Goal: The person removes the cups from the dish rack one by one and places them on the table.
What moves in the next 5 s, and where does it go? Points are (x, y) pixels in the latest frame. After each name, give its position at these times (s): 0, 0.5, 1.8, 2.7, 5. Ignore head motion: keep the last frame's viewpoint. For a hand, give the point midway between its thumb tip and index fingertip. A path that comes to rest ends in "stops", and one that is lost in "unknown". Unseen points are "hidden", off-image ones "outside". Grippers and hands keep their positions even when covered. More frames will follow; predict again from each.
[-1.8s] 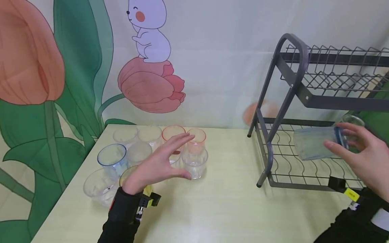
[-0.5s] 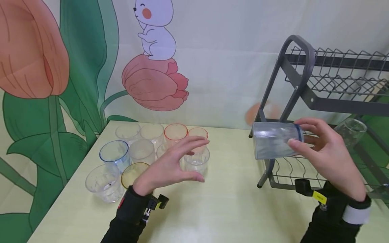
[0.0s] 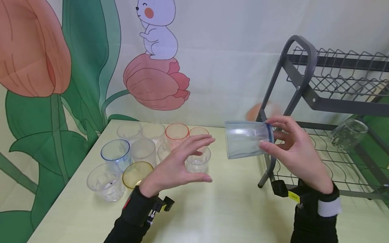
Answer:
blue-tinted glass tumbler: (249, 140) (230, 146) (223, 152) (213, 163) (174, 186)
left hand: (207, 156) (206, 152) (202, 151) (201, 159) (173, 177)
right hand: (251, 132) (234, 138) (220, 145) (233, 163) unknown

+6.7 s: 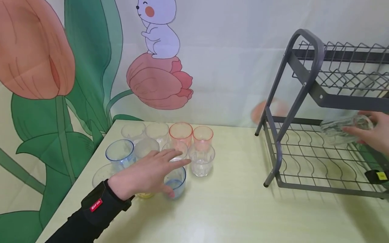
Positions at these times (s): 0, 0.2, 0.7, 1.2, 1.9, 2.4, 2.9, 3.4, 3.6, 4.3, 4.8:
tall clear glass tumbler: (345, 130) (343, 132) (333, 140) (323, 147) (297, 158) (264, 169) (249, 172) (247, 174) (246, 175) (232, 177) (223, 180)
left hand: (179, 172) (181, 171) (186, 168) (192, 169) (204, 167) (213, 164) (223, 167) (223, 169) (223, 169) (216, 170) (210, 173)
right hand: (331, 119) (328, 121) (321, 130) (317, 140) (292, 152) (264, 164) (250, 166) (247, 168) (247, 168) (239, 168) (244, 167)

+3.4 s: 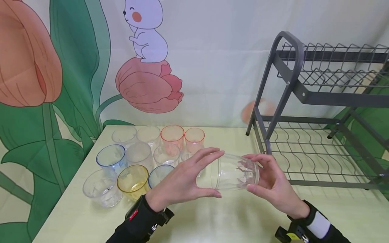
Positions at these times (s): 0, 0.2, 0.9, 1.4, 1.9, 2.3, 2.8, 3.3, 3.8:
tall clear glass tumbler: (236, 172) (235, 173) (223, 176) (212, 180) (200, 182) (197, 182) (197, 185) stops
left hand: (215, 169) (215, 169) (209, 171) (203, 174) (196, 174) (195, 173) (195, 174) (194, 175) (195, 177)
right hand: (238, 167) (238, 167) (231, 167) (236, 166) (236, 164) (236, 162) (233, 159) (228, 149) (219, 147)

